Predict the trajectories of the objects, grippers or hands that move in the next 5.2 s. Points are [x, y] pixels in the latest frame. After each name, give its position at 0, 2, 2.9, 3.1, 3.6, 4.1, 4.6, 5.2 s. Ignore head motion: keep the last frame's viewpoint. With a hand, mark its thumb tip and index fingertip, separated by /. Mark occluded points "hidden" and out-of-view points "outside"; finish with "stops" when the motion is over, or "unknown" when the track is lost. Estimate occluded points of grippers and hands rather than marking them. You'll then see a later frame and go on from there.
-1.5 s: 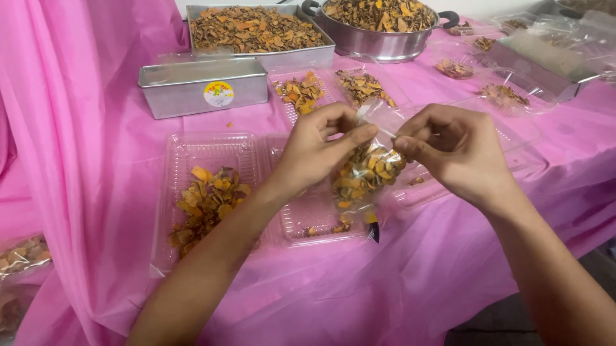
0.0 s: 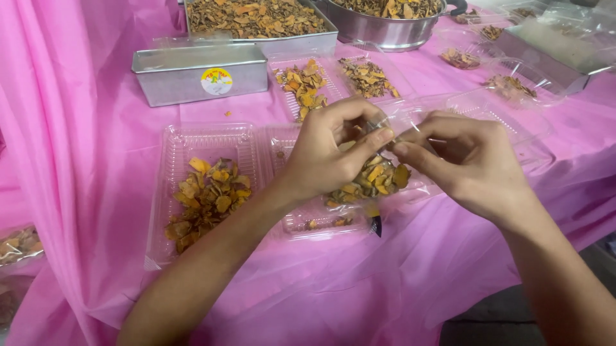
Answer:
small clear bag of dried orange slices: [371, 173] outside stops
yellow-handled paintbrush: [373, 211] [373, 211] [411, 196] [404, 194] [354, 187] [361, 200] [392, 180] [428, 171]
dried orange slice: hidden hidden hidden [240, 171] [267, 169] [272, 173] [282, 186] [315, 163]
left hand: [391, 133]/[388, 133] [62, 182]/[64, 162] [216, 178]/[225, 174] [232, 177]/[238, 163] [262, 174]/[266, 162] [271, 179]/[276, 166] [275, 185]/[282, 171] [308, 167]/[315, 151]
right hand: [398, 149]/[395, 156] [455, 239]/[447, 224] [464, 198]/[446, 214] [400, 185]/[407, 181] [364, 176]/[344, 170] [378, 178]/[355, 182] [401, 168]/[375, 181] [436, 164]/[409, 162]

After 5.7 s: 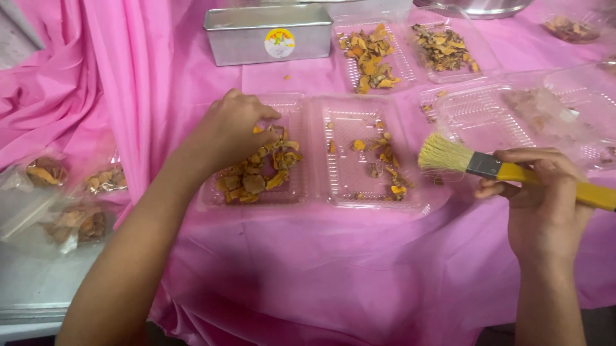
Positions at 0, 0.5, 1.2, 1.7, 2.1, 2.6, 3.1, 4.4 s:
yellow-handled paintbrush: [529, 177] [486, 179] [473, 170] [559, 188] [519, 184] [451, 167] [462, 173] [467, 169]
dried orange slice: hidden [282, 126] [349, 142] hidden hidden hidden hidden hidden
dried orange slice: hidden hidden hidden hidden [256, 133] [336, 142] [354, 142] hidden
left hand: [271, 131]/[280, 122] [279, 126]/[283, 128] [344, 146]/[347, 142] [320, 112]/[323, 117] [252, 137]/[257, 137] [331, 149]/[335, 149] [348, 149]/[363, 147] [282, 133]/[278, 137]
right hand: [537, 167]/[507, 164] [482, 162]/[453, 166] [480, 159]/[444, 157] [580, 181]/[538, 174] [522, 172]/[490, 172] [446, 155]/[413, 153] [471, 159]/[442, 158] [466, 157]/[439, 158]

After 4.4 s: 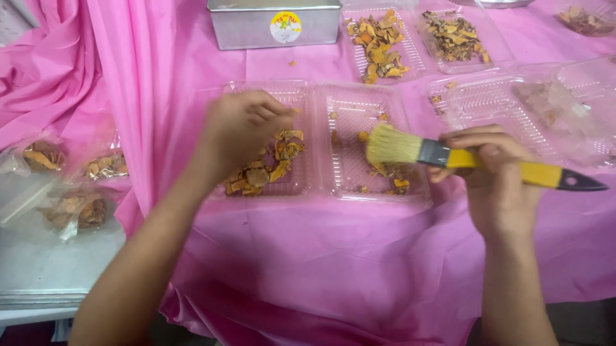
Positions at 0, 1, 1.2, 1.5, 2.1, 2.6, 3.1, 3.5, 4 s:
yellow-handled paintbrush: [478, 161] [478, 185] [523, 163] [517, 166] [465, 172] [431, 178] [480, 177] [487, 172] [505, 171]
dried orange slice: [295, 111] [364, 129] hidden hidden hidden hidden hidden hidden hidden
dried orange slice: hidden hidden hidden hidden [251, 139] [330, 127] [359, 134] [374, 138] [368, 128]
left hand: [292, 118]/[288, 122] [361, 141]/[368, 144] [341, 111]/[321, 141] [248, 145]/[242, 150] [239, 141]/[258, 146] [321, 135]/[325, 134] [351, 141]/[356, 146] [368, 141]/[374, 140] [357, 115]/[363, 111]
right hand: [483, 147]/[454, 147] [487, 169]/[454, 171] [538, 148]/[504, 146] [530, 151]/[501, 150] [471, 155]/[444, 156] [445, 162]/[422, 159] [481, 173]/[449, 174] [500, 163]/[474, 157] [518, 177]/[483, 163]

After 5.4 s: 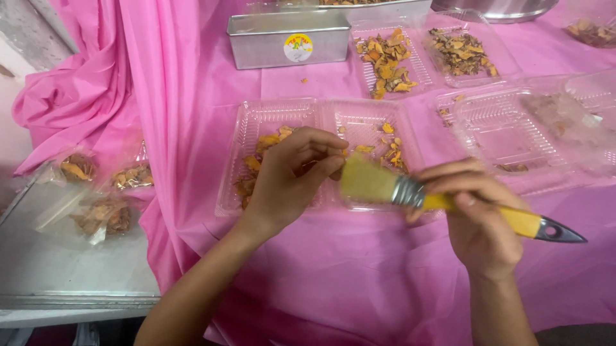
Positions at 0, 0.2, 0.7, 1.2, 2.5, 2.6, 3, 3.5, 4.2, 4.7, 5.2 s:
yellow-handled paintbrush: [456, 204] [457, 211] [529, 204] [514, 201] [445, 199] [462, 180] [476, 194] [483, 201] [478, 235] [534, 225] [499, 215]
dried orange slice: [344, 156] [359, 170] hidden hidden hidden hidden hidden hidden hidden hidden hidden
dried orange slice: hidden hidden hidden hidden [340, 171] [345, 168] [354, 166] [367, 167] [369, 164] hidden hidden
left hand: [341, 161]/[346, 150] [355, 159]/[361, 152] [366, 117]/[375, 114] [273, 178]/[283, 182] [340, 178]/[319, 189] [341, 179]/[323, 190] [353, 165]/[350, 188] [359, 166]/[375, 155] [363, 163]/[350, 179] [361, 105]/[364, 77] [271, 124]/[282, 132]
right hand: [462, 200]/[429, 192] [466, 203]/[431, 196] [555, 207]/[515, 195] [540, 205]/[501, 193] [454, 187]/[422, 180] [462, 187]/[429, 180] [503, 193]/[466, 183] [503, 199]/[462, 189] [484, 229]/[455, 212] [555, 233]/[513, 211] [509, 215]/[476, 196]

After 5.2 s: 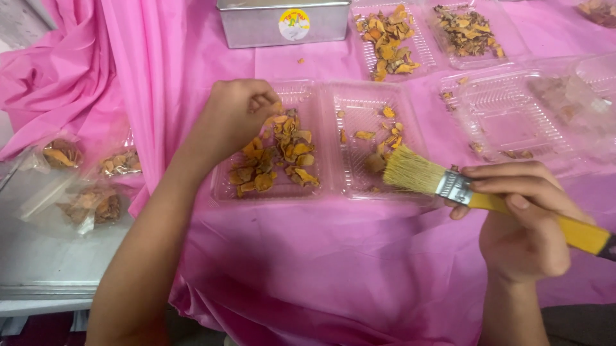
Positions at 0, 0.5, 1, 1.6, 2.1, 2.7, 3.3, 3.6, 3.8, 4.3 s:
yellow-handled paintbrush: [505, 206] [477, 198] [478, 206] [489, 202] [512, 187] [548, 189] [503, 193] [493, 194] [501, 198] [530, 201]
dried orange slice: [277, 107] [365, 139] [369, 142] [371, 143] [382, 159] hidden hidden hidden hidden hidden
left hand: [266, 108]/[278, 116] [350, 149]/[370, 136] [358, 145]/[374, 133] [367, 153]/[379, 156] [373, 153]/[376, 164] [238, 152]/[261, 132] [248, 157]/[260, 163] [254, 160]/[256, 164] [261, 170]/[262, 164] [268, 142]/[268, 150]
right hand: [516, 206]/[481, 186] [475, 195]/[454, 181] [489, 195]/[460, 181] [494, 197]/[467, 181] [516, 197]/[484, 180] [566, 191]/[530, 172] [516, 198]/[482, 178] [506, 200]/[472, 181] [516, 201]/[480, 182] [546, 207]/[528, 177]

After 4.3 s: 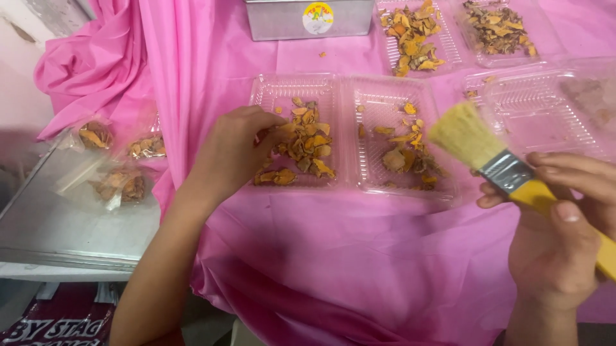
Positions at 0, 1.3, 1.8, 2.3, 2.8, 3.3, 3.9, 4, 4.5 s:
yellow-handled paintbrush: [549, 202] [516, 196] [509, 208] [494, 227] [516, 210] [529, 195] [576, 201] [561, 200] [455, 197]
dried orange slice: [286, 128] [378, 162] [385, 152] [379, 160] [387, 160] [392, 165] hidden hidden hidden
left hand: [284, 131]/[283, 140] [366, 168]/[370, 156] [371, 168]/[381, 148] [370, 169]/[378, 164] [378, 169]/[387, 160] [379, 167]/[389, 161] [287, 127]/[279, 134] [283, 144]/[290, 139] [330, 158]/[332, 155]
right hand: [565, 208]/[549, 177] [511, 194]/[475, 183] [525, 205]/[488, 184] [515, 217]/[478, 199] [526, 203]/[490, 189] [537, 194]/[498, 180] [597, 198]/[548, 178] [581, 195]/[536, 179] [467, 198]/[446, 179]

